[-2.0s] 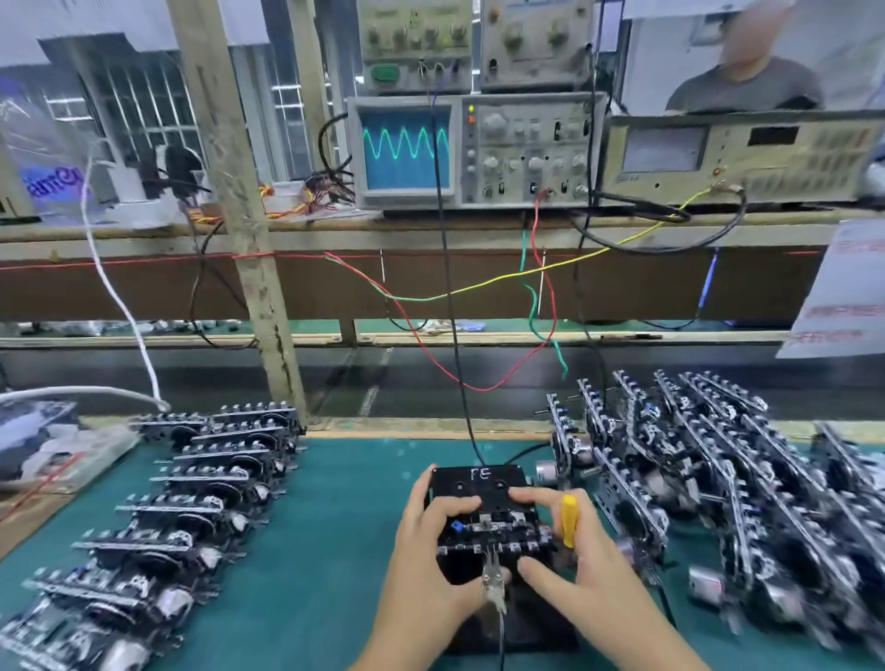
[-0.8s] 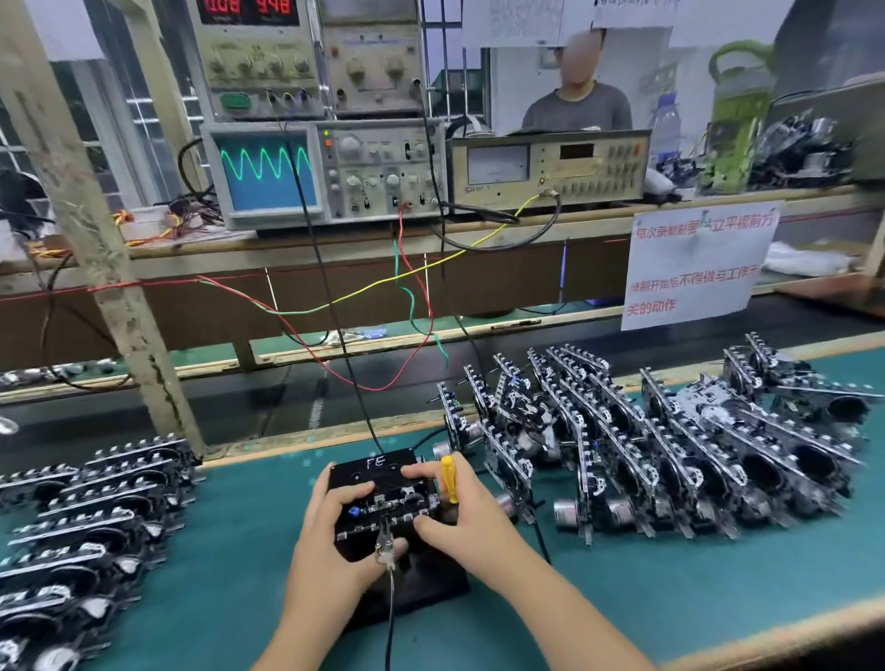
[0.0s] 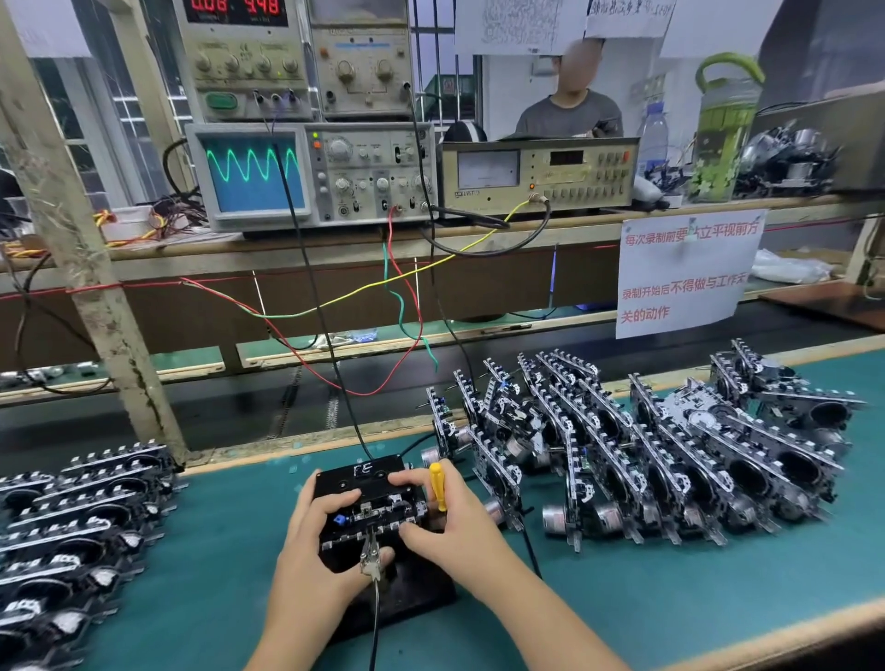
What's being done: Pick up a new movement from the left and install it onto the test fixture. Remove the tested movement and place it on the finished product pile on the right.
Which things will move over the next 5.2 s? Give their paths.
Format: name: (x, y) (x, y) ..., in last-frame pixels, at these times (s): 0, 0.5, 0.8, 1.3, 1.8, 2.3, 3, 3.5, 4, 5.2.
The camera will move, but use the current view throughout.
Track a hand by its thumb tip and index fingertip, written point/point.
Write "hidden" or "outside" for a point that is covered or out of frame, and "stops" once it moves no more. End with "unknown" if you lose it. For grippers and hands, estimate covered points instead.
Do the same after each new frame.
cassette tape movement mechanism: (373, 523) (373, 526) (371, 525) (367, 524) (366, 523) (373, 521) (372, 521) (372, 520) (369, 520) (350, 489)
black test cassette marked FE: (362, 483) (360, 482) (356, 484) (346, 489) (343, 491) (353, 486) (363, 483) (363, 483) (362, 485) (256, 575)
yellow-handled screwdriver: (437, 484) (436, 484) (434, 485) (430, 487) (432, 487) (432, 487) (435, 488) (435, 488) (435, 485) (385, 457)
metal test connector with black cable: (371, 559) (370, 560) (368, 559) (362, 561) (356, 564) (368, 559) (371, 559) (371, 559) (377, 616) (377, 616)
left hand: (395, 562)/(369, 499) (399, 563)/(372, 499) (393, 564)/(368, 500) (386, 573)/(363, 501) (374, 562)/(351, 496) (395, 564)/(362, 491) (395, 563)/(368, 497) (393, 561)/(366, 496) (368, 575)/(362, 494) (332, 532)/(320, 500)
right hand: (403, 522)/(396, 478) (399, 522)/(395, 477) (399, 523)/(396, 481) (401, 522)/(398, 482) (400, 521)/(397, 478) (398, 523)/(397, 481) (400, 525)/(396, 479) (399, 525)/(396, 479) (396, 521)/(396, 481) (374, 488)/(382, 467)

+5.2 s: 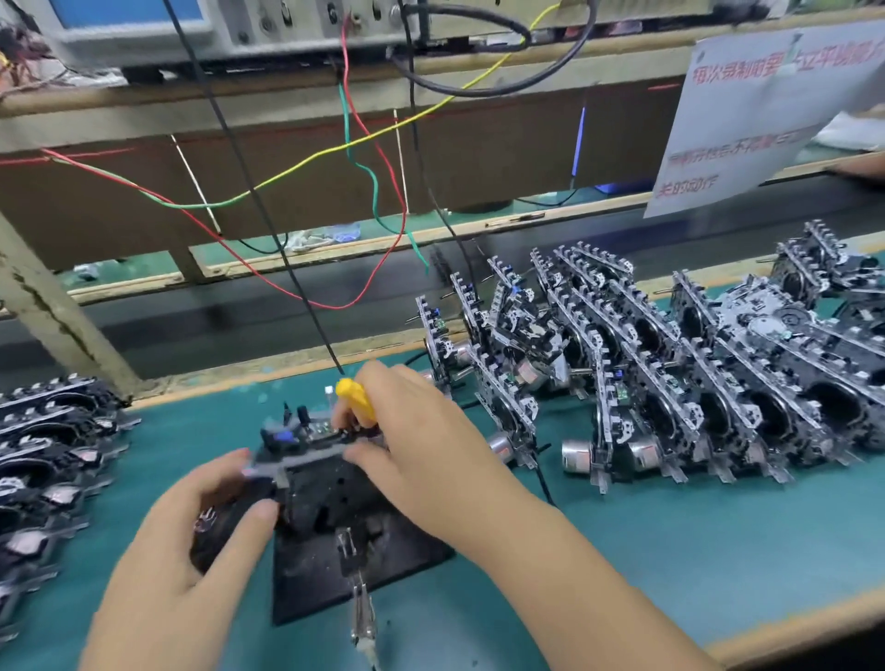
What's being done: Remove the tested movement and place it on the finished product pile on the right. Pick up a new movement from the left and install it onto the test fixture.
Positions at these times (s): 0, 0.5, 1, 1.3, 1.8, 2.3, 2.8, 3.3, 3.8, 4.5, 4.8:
cassette tape movement mechanism: (307, 445) (623, 238) (692, 172) (658, 217) (655, 272) hidden hidden hidden hidden hidden hidden
cassette tape movement mechanism: hidden hidden hidden hidden hidden outside outside outside (122, 506) (276, 475) (300, 469)
yellow-handled screwdriver: (355, 400) (735, 128) (763, 139) (699, 186) (649, 184) (328, 407) outside outside (247, 422) (331, 405) (363, 388)
left hand: (286, 504)/(268, 462) (681, 174)/(628, 167) (679, 113)/(684, 148) (646, 149)/(654, 195) (625, 177)/(660, 212) (315, 386)/(303, 340) outside outside (335, 495)/(212, 380) (295, 525)/(258, 381) (296, 523)/(273, 390)
right hand: (342, 441)/(352, 415) (619, 190)/(697, 172) (692, 183)/(729, 163) (666, 222)/(689, 205) (644, 211)/(653, 205) (279, 428)/(260, 402) outside outside (150, 548)/(230, 437) (358, 498)/(348, 432) (383, 523)/(375, 409)

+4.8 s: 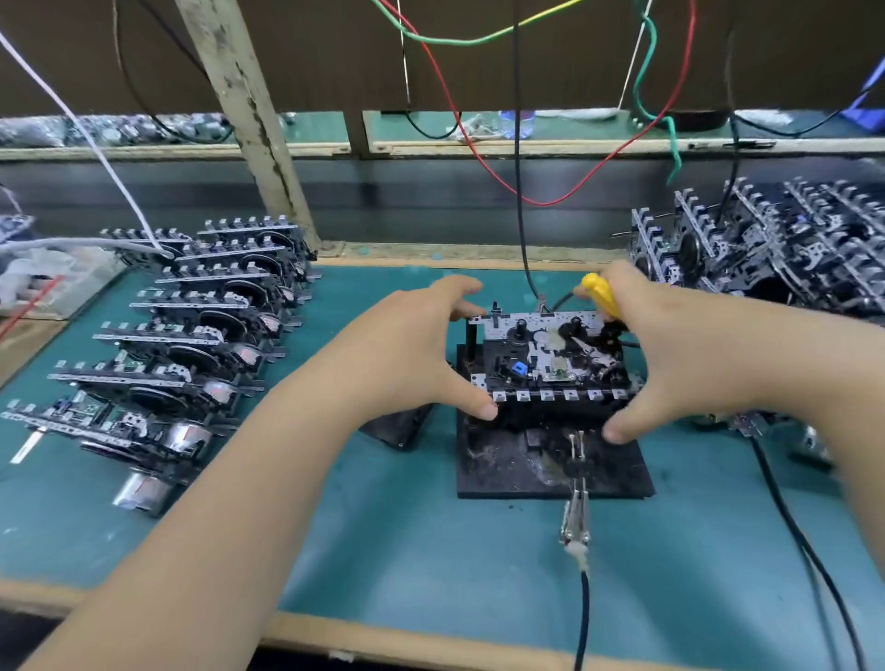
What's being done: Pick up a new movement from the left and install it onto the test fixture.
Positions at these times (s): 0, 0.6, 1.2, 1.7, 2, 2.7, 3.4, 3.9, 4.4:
cassette tape movement mechanism: (548, 361) (552, 366) (586, 380) (569, 377) (573, 378) (572, 377) (568, 374) (568, 375) (560, 373)
black test cassette marked FE: (397, 425) (440, 297) (569, 327) (563, 328) (565, 326) (566, 327) (560, 327) stops
yellow-handled screwdriver: (600, 295) (627, 290) (660, 313) (665, 315) (668, 321) (672, 323) (670, 332) (676, 333) (680, 333)
left hand: (496, 413)/(481, 275) (437, 345)/(427, 300) (560, 395)/(553, 339) (560, 407)/(551, 335) (559, 407)/(553, 333) (559, 408)/(553, 333) (559, 414)/(561, 332) (566, 416)/(566, 329) (574, 403)/(558, 328)
right hand: (593, 443)/(603, 323) (613, 413)/(609, 305) (600, 330)/(626, 340) (602, 319)/(607, 335) (607, 321)/(627, 347) (610, 328)/(643, 352) (605, 338)/(608, 353) (609, 343)/(607, 349) (614, 342)/(602, 344)

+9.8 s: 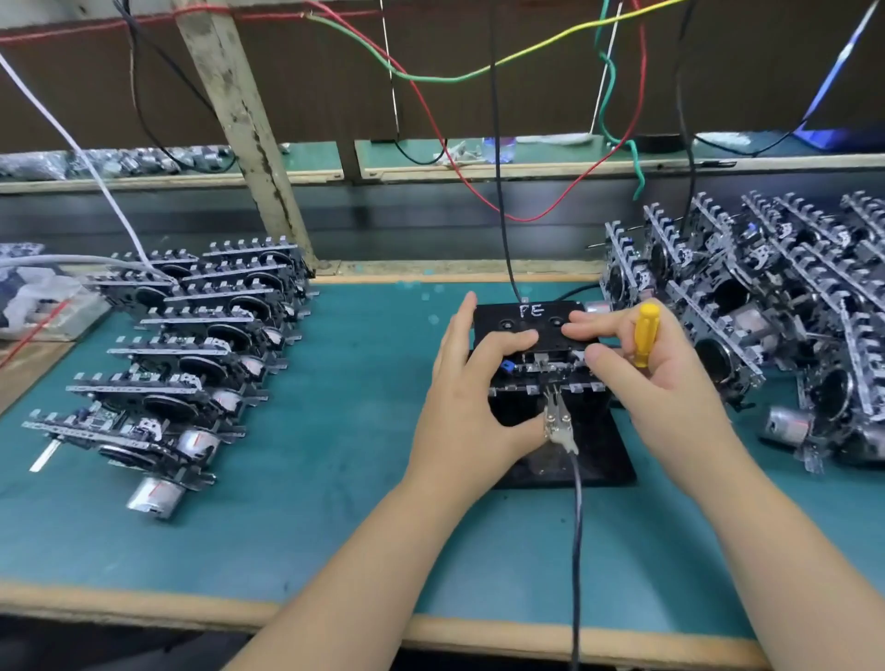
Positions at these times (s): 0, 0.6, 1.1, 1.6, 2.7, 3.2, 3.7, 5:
yellow-handled screwdriver: (646, 332) (636, 363) (639, 371) (648, 380) (624, 297) (626, 293) (620, 295) (658, 336)
metal test connector with black cable: (557, 421) (556, 407) (555, 420) (555, 422) (562, 497) (562, 497) (562, 497) (554, 423)
left hand: (559, 421)/(546, 342) (571, 391)/(543, 303) (550, 416)/(542, 338) (552, 419)/(542, 342) (484, 406)/(469, 272) (484, 403)/(469, 279) (528, 454)/(540, 345) (566, 418)/(545, 346)
right hand: (590, 352)/(603, 353) (561, 384)/(561, 348) (576, 396)/(572, 341) (584, 404)/(586, 372) (585, 404)/(606, 316) (597, 396)/(601, 308) (599, 396)/(595, 307) (598, 352)/(590, 342)

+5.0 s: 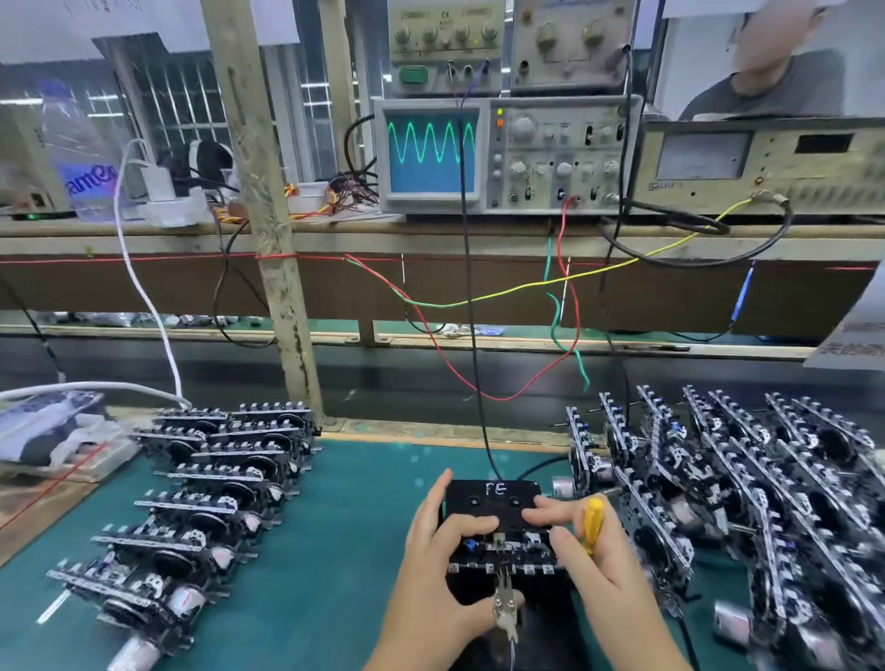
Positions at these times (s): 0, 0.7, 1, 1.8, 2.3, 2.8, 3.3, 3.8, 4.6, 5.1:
yellow-handled screwdriver: (593, 523) (581, 530) (580, 527) (583, 535) (581, 532) (581, 539) (577, 543) (574, 545) (591, 557) (589, 552)
right hand: (549, 532)/(536, 526) (536, 560)/(537, 518) (539, 560)/(542, 520) (538, 563)/(553, 534) (535, 569)/(549, 517) (533, 567)/(536, 519) (530, 570)/(536, 519) (530, 572)/(534, 517) (532, 576)/(555, 540) (532, 571)/(552, 523)

